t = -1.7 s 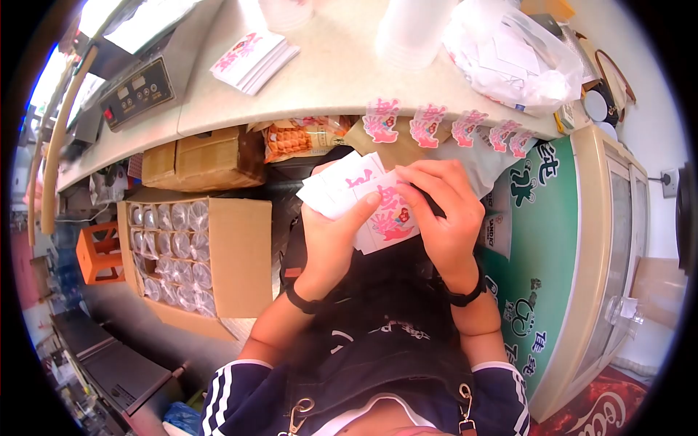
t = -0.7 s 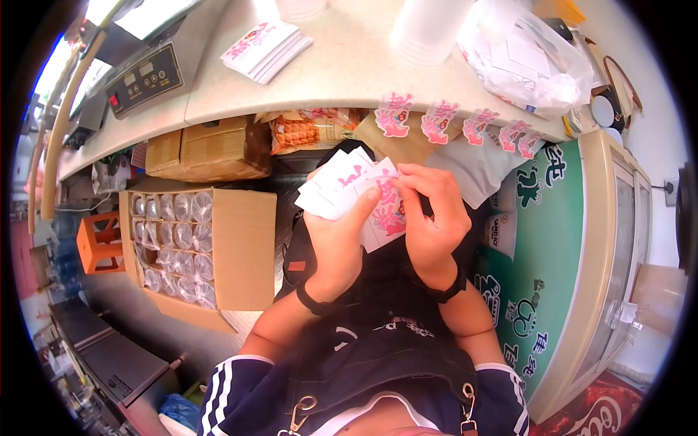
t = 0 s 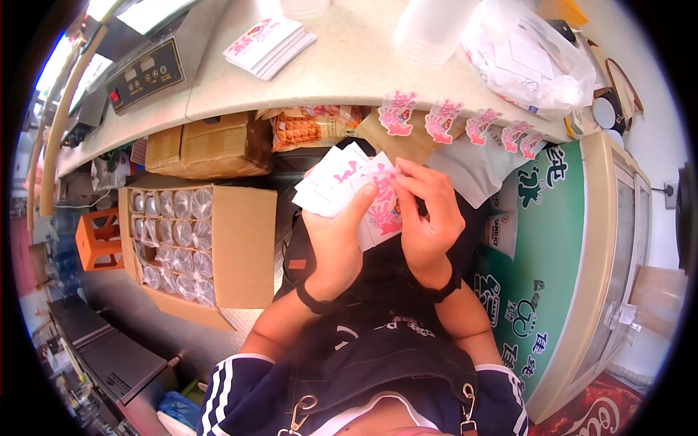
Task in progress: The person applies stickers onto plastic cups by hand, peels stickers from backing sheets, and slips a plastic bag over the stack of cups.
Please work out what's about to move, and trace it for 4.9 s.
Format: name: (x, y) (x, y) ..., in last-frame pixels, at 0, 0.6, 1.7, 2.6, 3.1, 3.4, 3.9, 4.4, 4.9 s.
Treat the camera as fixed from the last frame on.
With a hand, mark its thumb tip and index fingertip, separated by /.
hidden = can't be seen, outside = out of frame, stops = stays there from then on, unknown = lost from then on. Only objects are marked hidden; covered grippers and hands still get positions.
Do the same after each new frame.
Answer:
handful of sticker sheets: (342, 189) (348, 177) (319, 161) (354, 179) (350, 188) (349, 187) (341, 177) (229, 196) (303, 172)
pink logo sticker: (385, 203) (375, 212) (346, 111) stops
pink logo sticker: hidden hidden hidden (400, 206) (394, 210) (392, 210) (375, 196) (297, 136) (299, 111)
white backing sheet: (381, 220) (367, 226) (383, 177) hidden hidden hidden hidden hidden hidden
white backing sheet: hidden hidden hidden (394, 215) (388, 221) (385, 223) (369, 219) (271, 194) (365, 183)
left hand: (372, 188)/(348, 160) (364, 180)/(365, 160) (334, 156)/(332, 133) (392, 180)/(366, 154) (387, 187)/(364, 164) (385, 185)/(362, 163) (364, 182)/(364, 162) (243, 188)/(240, 176) (319, 168)/(320, 151)
right hand: (396, 182)/(404, 175) (380, 189)/(376, 182) (413, 172)/(417, 134) (406, 182)/(411, 164) (400, 189)/(404, 171) (402, 190)/(400, 175) (381, 197)/(380, 191) (311, 122)/(320, 121) (391, 174)/(393, 144)

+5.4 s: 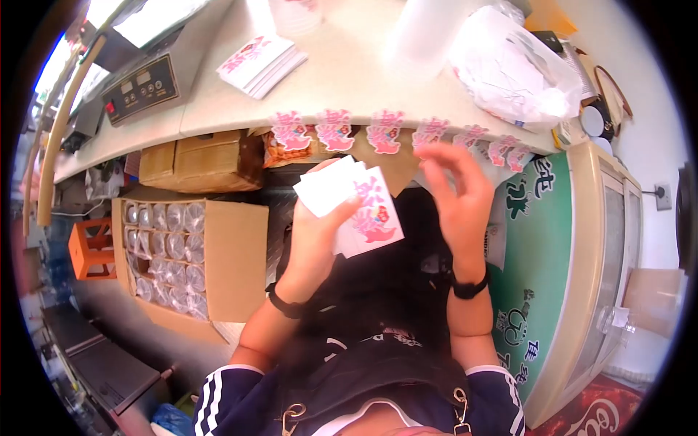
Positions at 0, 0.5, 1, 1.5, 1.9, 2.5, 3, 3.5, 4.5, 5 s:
handful of sticker sheets: (349, 204) (333, 213) (327, 213) (326, 213) (322, 199) (201, 222) (288, 205) (338, 213) (329, 221) (322, 213)
pink logo sticker: (372, 213) (381, 221) (375, 221) (372, 222) (359, 215) (250, 140) (251, 133) stops
pink logo sticker: hidden hidden hidden hidden hidden hidden (308, 214) (357, 228) (377, 235) (363, 233)
white backing sheet: (369, 218) (373, 232) (367, 236) (362, 238) (345, 239) (238, 222) (348, 178) hidden hidden hidden
white backing sheet: hidden hidden hidden hidden hidden hidden (304, 219) (353, 230) (368, 247) (350, 254)
left hand: (356, 200)/(340, 164) (370, 218)/(338, 178) (364, 217)/(334, 182) (360, 217)/(333, 184) (343, 204)/(337, 181) (210, 214)/(209, 204) (280, 190)/(292, 177) (336, 205)/(333, 184) (363, 227)/(337, 197) (343, 219)/(336, 193)
right hand: (431, 162)/(432, 149) (389, 202)/(394, 188) (383, 201)/(390, 194) (377, 203)/(387, 200) (360, 220)/(353, 218) (258, 128)/(260, 126) (377, 175)/(380, 146) (459, 132)/(489, 102) (384, 213)/(388, 204) (371, 224)/(368, 217)

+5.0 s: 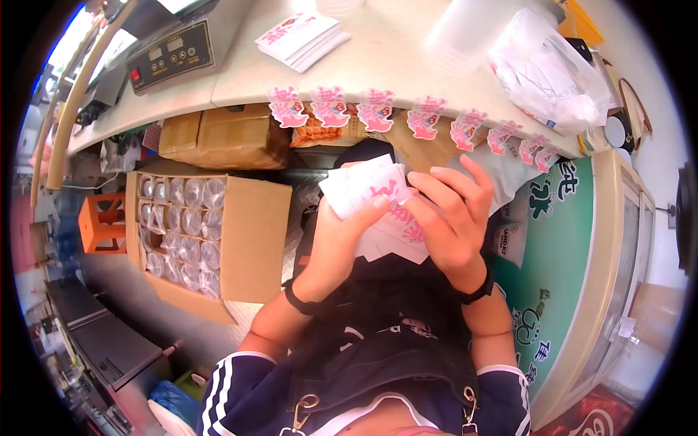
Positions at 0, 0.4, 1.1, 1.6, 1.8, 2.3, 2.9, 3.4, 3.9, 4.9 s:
handful of sticker sheets: (365, 191) (236, 194) (276, 182) (377, 189) (384, 191) (380, 204) (329, 198) (218, 195) (207, 193) (199, 209)
pink logo sticker: (401, 216) (281, 187) (248, 111) stops
pink logo sticker: hidden hidden hidden (397, 205) (415, 208) (415, 220) (374, 209) (253, 194) (241, 191) (188, 143)
white backing sheet: (390, 234) (276, 197) (334, 195) hidden hidden hidden hidden hidden hidden hidden
white backing sheet: hidden hidden hidden (394, 208) (413, 214) (410, 230) (367, 222) (254, 211) (242, 206) (231, 197)
left hand: (387, 198)/(379, 172) (252, 190)/(252, 180) (290, 176)/(293, 162) (380, 182)/(373, 155) (406, 191)/(384, 159) (410, 209)/(386, 181) (361, 197)/(335, 172) (235, 186)/(229, 168) (219, 186)/(219, 168) (207, 199)/(213, 192)
right hand: (414, 205)/(414, 197) (302, 167)/(309, 161) (344, 177)/(332, 146) (498, 134)/(514, 114) (438, 188)/(443, 174) (429, 197)/(437, 188) (376, 186)/(374, 168) (244, 180)/(227, 160) (228, 177)/(216, 162) (196, 132)/(199, 125)

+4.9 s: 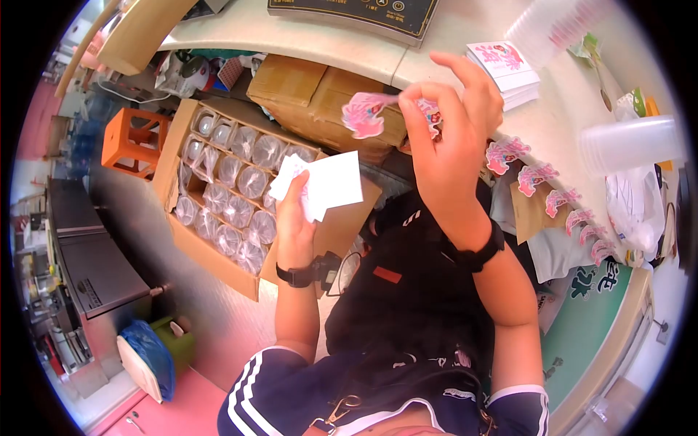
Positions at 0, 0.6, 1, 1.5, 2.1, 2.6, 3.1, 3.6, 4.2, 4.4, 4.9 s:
handful of sticker sheets: (296, 183) (369, 200) (530, 180) (570, 135) stops
stack of plain plastic cups: (630, 143) (630, 143) (630, 143) (635, 133) (656, 171) (612, 198) (600, 210) (598, 224) (603, 276) (600, 277) (592, 302)
pink logo sticker: (601, 252) (601, 252) (601, 252) (601, 252) (601, 252) hidden hidden hidden (610, 283) (614, 285) (568, 287)
pink logo sticker: (365, 114) (380, 91) stops
white backing sheet: (333, 181) (436, 227) (647, 217) hidden hidden hidden hidden hidden hidden hidden hidden
translucent plastic cup: hidden hidden hidden hidden hidden hidden hidden hidden (603, 250) (598, 251) (586, 279)
left hand: (304, 173)/(309, 166) (390, 203)/(391, 175) (549, 176)/(541, 155) (574, 127)/(578, 75) (626, 221)/(637, 163) (587, 288)/(569, 214) (574, 293)/(558, 223) (573, 292)/(561, 233) (567, 334)/(569, 271) (563, 337)/(563, 275) (550, 359)/(558, 295)
right hand: (394, 111)/(409, 107) (457, 231)/(464, 151) (640, 226)/(647, 221) (606, 160)/(633, 162) (635, 243)/(643, 226) (614, 260)/(618, 262) (612, 262)/(616, 263) (616, 285)/(620, 291) (624, 294)/(657, 288) (606, 314)/(668, 297) unknown

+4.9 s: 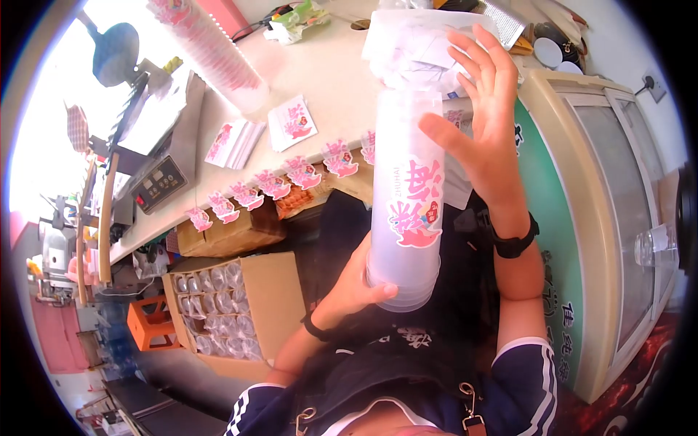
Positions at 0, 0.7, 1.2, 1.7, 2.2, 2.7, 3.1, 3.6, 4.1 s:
stack of plain plastic cups: (407, 199) (323, 164) (214, 152) (236, 160) (325, 142) (329, 136) (367, 130) (389, 134) (366, 116)
pink logo sticker: (418, 204) (335, 170) hidden hidden hidden hidden hidden hidden hidden
pink logo sticker: (463, 127) (463, 127) (463, 127) (463, 127) (463, 127) (449, 129) (426, 142) (389, 132) (377, 127)
translucent plastic cup: (408, 183) (318, 137) hidden (137, 0) hidden hidden hidden hidden hidden
translucent plastic cup: hidden hidden (248, 134) (260, 156) (328, 147) (334, 141) (374, 135) (402, 138) (379, 125)
left hand: (398, 292)/(398, 223) (357, 280)/(350, 188) (232, 241)/(251, 175) (252, 234)/(269, 189) (338, 217)/(334, 177) (341, 202)/(336, 170) (374, 197)/(367, 161) (386, 208)/(382, 163) (362, 192)/(376, 166)
right hand: (410, 148)/(482, 28) (296, 197)/(316, 67) unknown

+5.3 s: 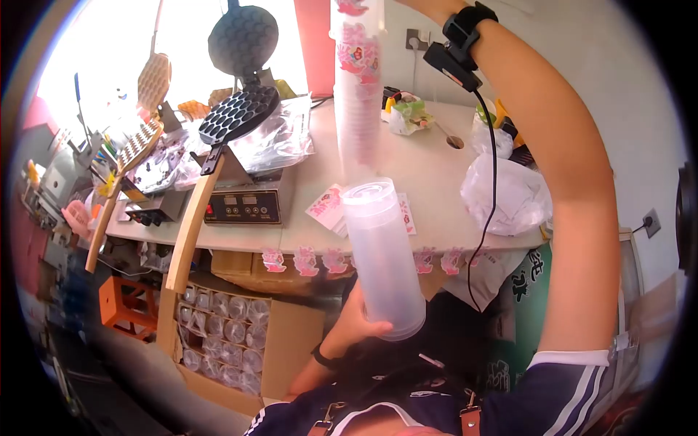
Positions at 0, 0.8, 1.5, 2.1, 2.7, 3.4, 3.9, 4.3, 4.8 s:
stack of plain plastic cups: (384, 259) (432, 251) (465, 256) (479, 271) (462, 247) (364, 226) (367, 231) (357, 228) (392, 235)
pink logo sticker: (474, 259) (471, 259) (476, 263) (478, 281) (465, 244) hidden hidden hidden hidden
translucent plastic cup: (358, 15) (366, 41) hidden hidden hidden hidden hidden hidden hidden
translucent plastic cup: (382, 251) (428, 243) (464, 249) (482, 264) (465, 236) outside (359, 49) hidden hidden
left hand: (390, 327)/(385, 266) (439, 305)/(425, 262) (463, 304)/(452, 261) (473, 318)/(465, 272) (464, 309)/(421, 229) (378, 297)/(358, 231) (381, 296)/(365, 245) (376, 285)/(361, 244) (400, 284)/(386, 250)
right hand: outside (484, 253)/(486, 249) (481, 265)/(502, 232) (495, 237)/(548, 180) (460, 268)/(468, 217) outside (387, 87)/(420, 44) (456, 252)/(459, 238) (463, 258)/(470, 255)

